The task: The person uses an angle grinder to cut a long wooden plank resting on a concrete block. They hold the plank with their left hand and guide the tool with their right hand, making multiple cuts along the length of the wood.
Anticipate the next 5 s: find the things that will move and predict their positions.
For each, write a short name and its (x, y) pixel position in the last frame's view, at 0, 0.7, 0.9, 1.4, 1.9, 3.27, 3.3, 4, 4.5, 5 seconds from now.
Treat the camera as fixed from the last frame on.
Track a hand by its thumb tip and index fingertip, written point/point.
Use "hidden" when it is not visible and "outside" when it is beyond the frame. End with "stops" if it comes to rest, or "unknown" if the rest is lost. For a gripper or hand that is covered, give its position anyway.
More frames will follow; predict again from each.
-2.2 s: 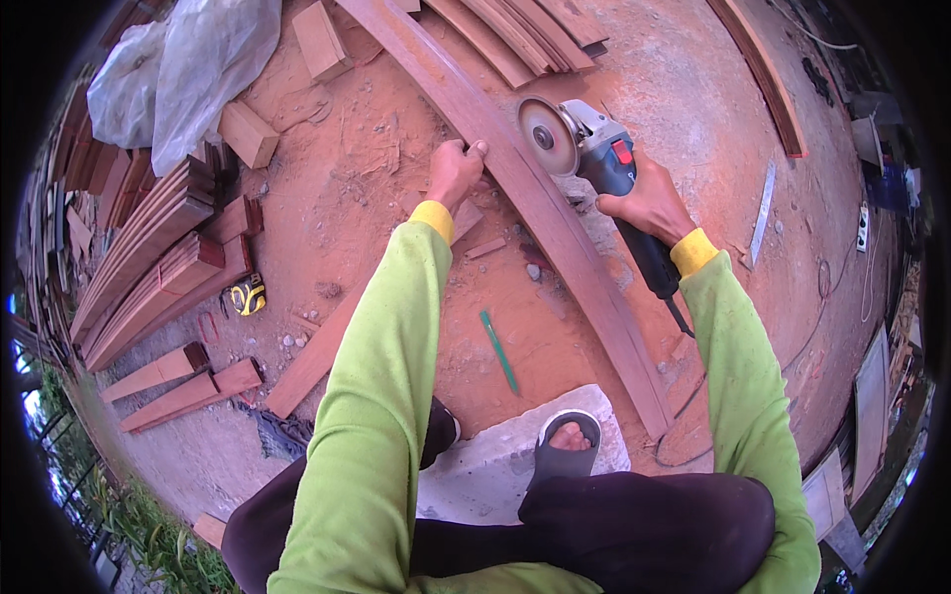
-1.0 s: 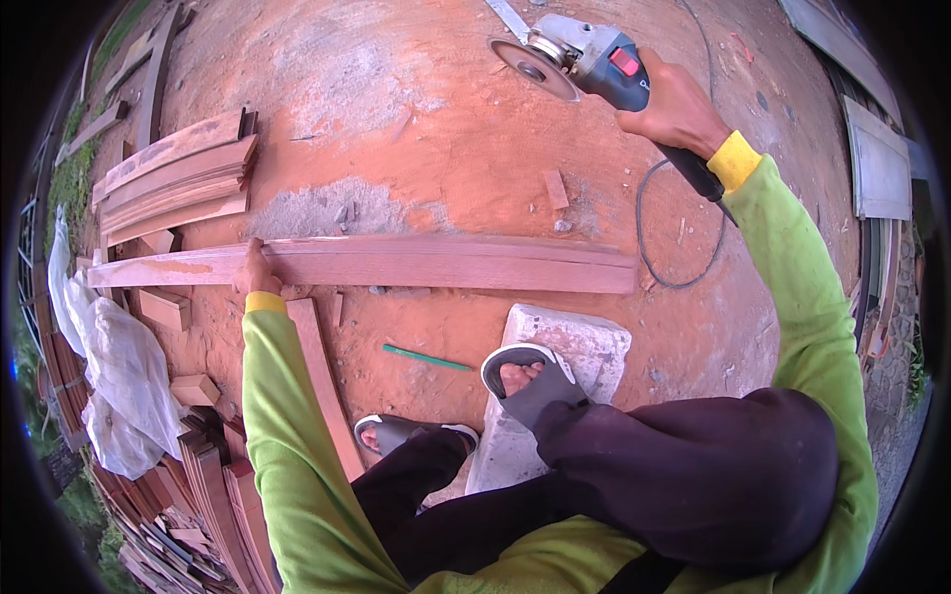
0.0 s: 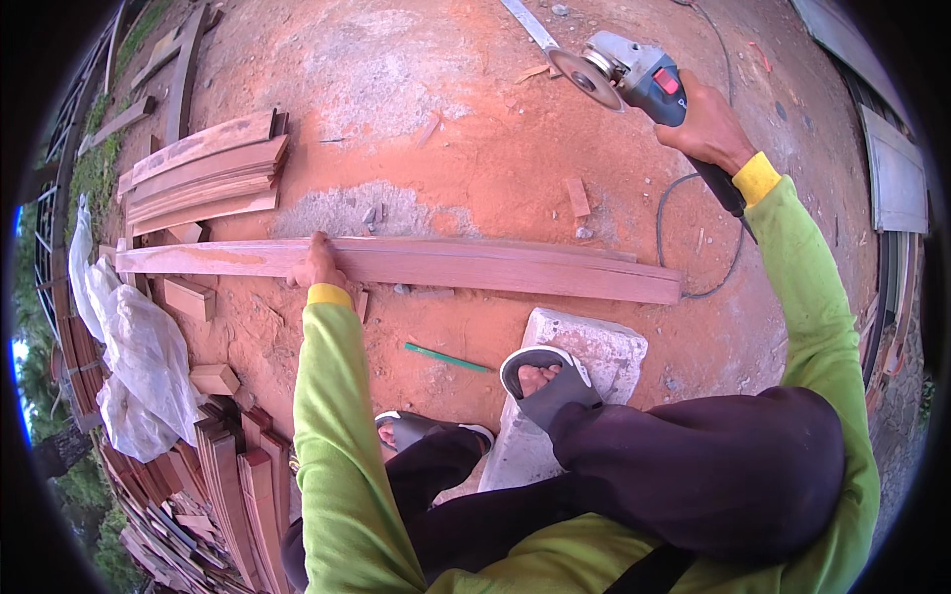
blue and silver angle grinder: (654, 86) (663, 99) (655, 99) (637, 98) (620, 96) (550, 134) (552, 133) (547, 146) (517, 177) (518, 134)
long reddish wooden plank: (383, 260) (367, 251) (354, 252) (351, 249) (358, 249) (385, 254) (388, 254) (386, 252) (394, 256) (412, 256)
left hand: (326, 227)/(304, 275) (388, 226)/(355, 281) (404, 230)/(374, 273) (433, 229)/(407, 266) (428, 231)/(407, 265) (335, 263)/(338, 270) (335, 263)/(337, 271) (344, 258)/(354, 274) (342, 261)/(355, 276) (336, 265)/(348, 278)
right hand: (670, 127)/(684, 90) (671, 128)/(679, 93) (666, 131)/(673, 94) (650, 130)/(655, 95) (635, 130)/(641, 95) (573, 164)/(554, 107) (574, 164)/(557, 107) (568, 179)/(548, 124) (549, 201)/(531, 151) (547, 163)/(522, 111)

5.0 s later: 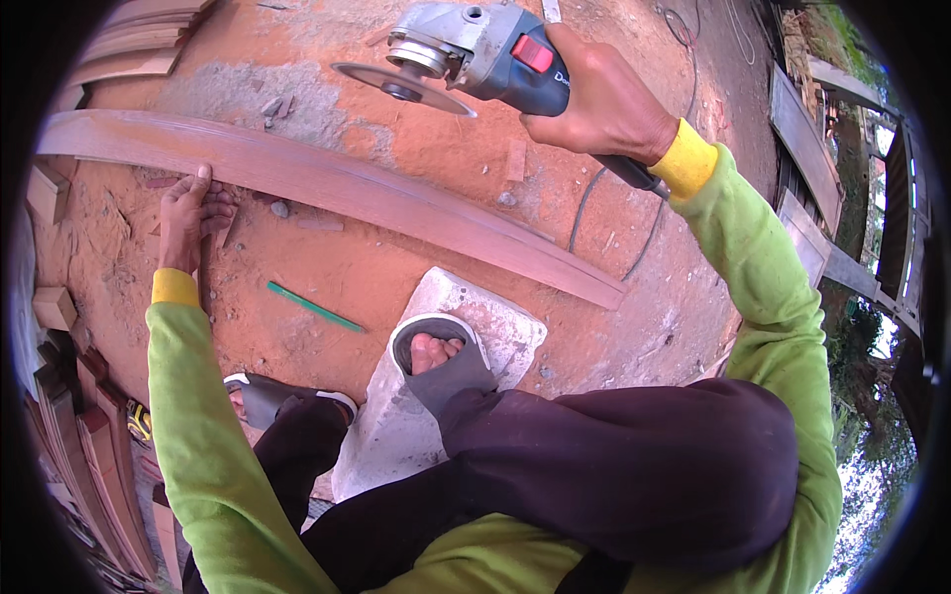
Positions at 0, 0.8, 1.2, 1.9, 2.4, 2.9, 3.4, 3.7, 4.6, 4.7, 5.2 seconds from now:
blue and silver angle grinder: (520, 65) (479, 150) (475, 155) (472, 150) (470, 149) (464, 148) (456, 143) (452, 140) (445, 131) stops
long reddish wooden plank: (297, 171) (272, 153) (269, 152) (273, 151) (270, 150) (268, 149) stops
left hand: (205, 163)/(213, 184) (220, 154)/(231, 176) stops
right hand: (538, 110)/(539, 46) (497, 190)/(496, 132) (491, 194)/(495, 133) (495, 190)/(486, 129) (490, 188)/(487, 125) (482, 187)/(481, 127) (474, 179)/(476, 128) (471, 178)/(477, 128) (467, 172)/(471, 121) (464, 172)/(468, 119) (460, 168)/(467, 118)

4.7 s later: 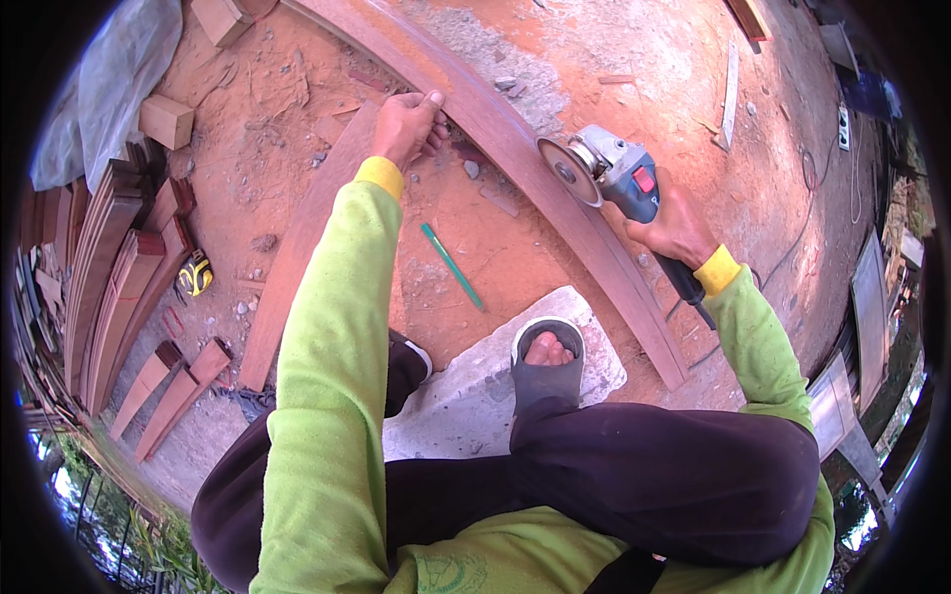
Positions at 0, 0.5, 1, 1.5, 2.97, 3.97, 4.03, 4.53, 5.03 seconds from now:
blue and silver angle grinder: (630, 181) (629, 178) (627, 175) (625, 171) (620, 161) (612, 156) stops
right hand: (635, 222)/(650, 182) (633, 217)/(650, 180) (631, 213)/(648, 175) (629, 209)/(647, 172) (624, 200)/(640, 163) (621, 196)/(638, 159) stops

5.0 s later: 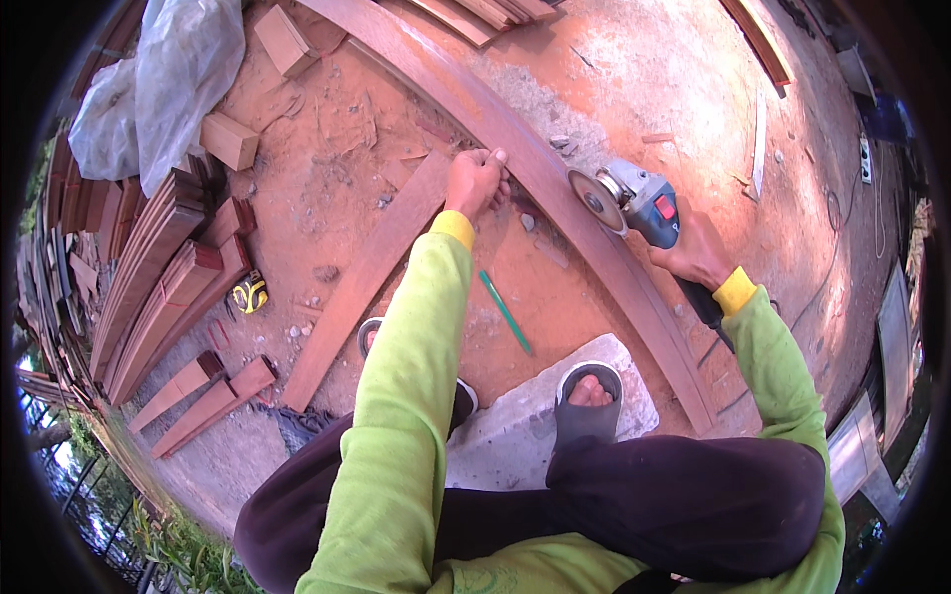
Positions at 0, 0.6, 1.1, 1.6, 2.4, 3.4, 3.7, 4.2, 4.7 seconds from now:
blue and silver angle grinder: (652, 209) (649, 205) (647, 201) (646, 197) (643, 190) (638, 184) (639, 183) (637, 180) (634, 175)
right hand: (660, 248)/(672, 211) (656, 245)/(671, 203) (650, 240)/(668, 204) (652, 237)/(668, 201) (649, 229)/(665, 194) (646, 222)/(660, 186) (645, 219)/(660, 182) stops

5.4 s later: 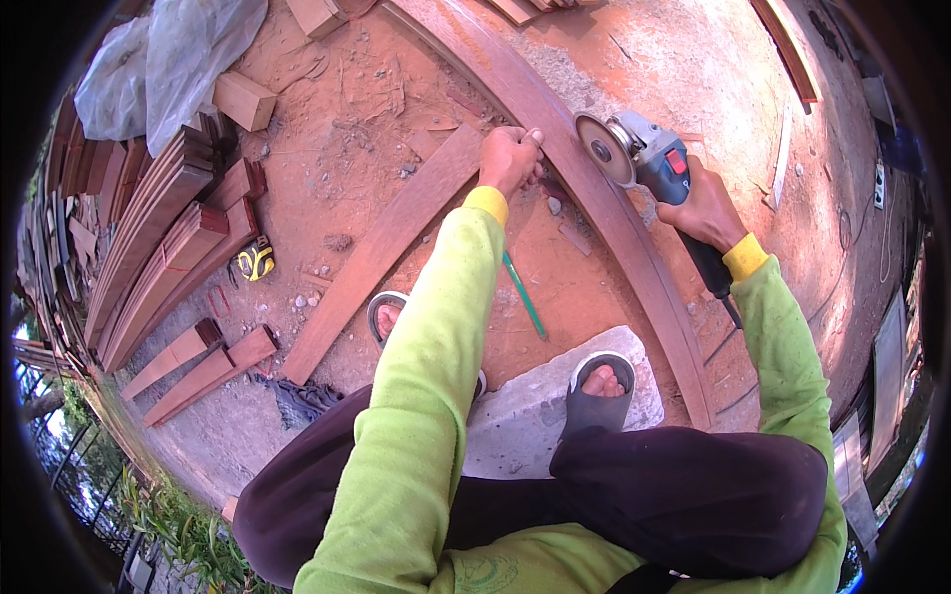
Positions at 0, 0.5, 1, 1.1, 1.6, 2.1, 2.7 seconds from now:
blue and silver angle grinder: (663, 168) (661, 163) (658, 159) (659, 157) (656, 155) (654, 151) (652, 146)
right hand: (665, 204)/(684, 174) (663, 201)/(681, 169) (660, 197)/(679, 163) (660, 196)/(678, 163) (657, 193)/(676, 157) (657, 191)/(675, 157) (654, 185)/(671, 153)

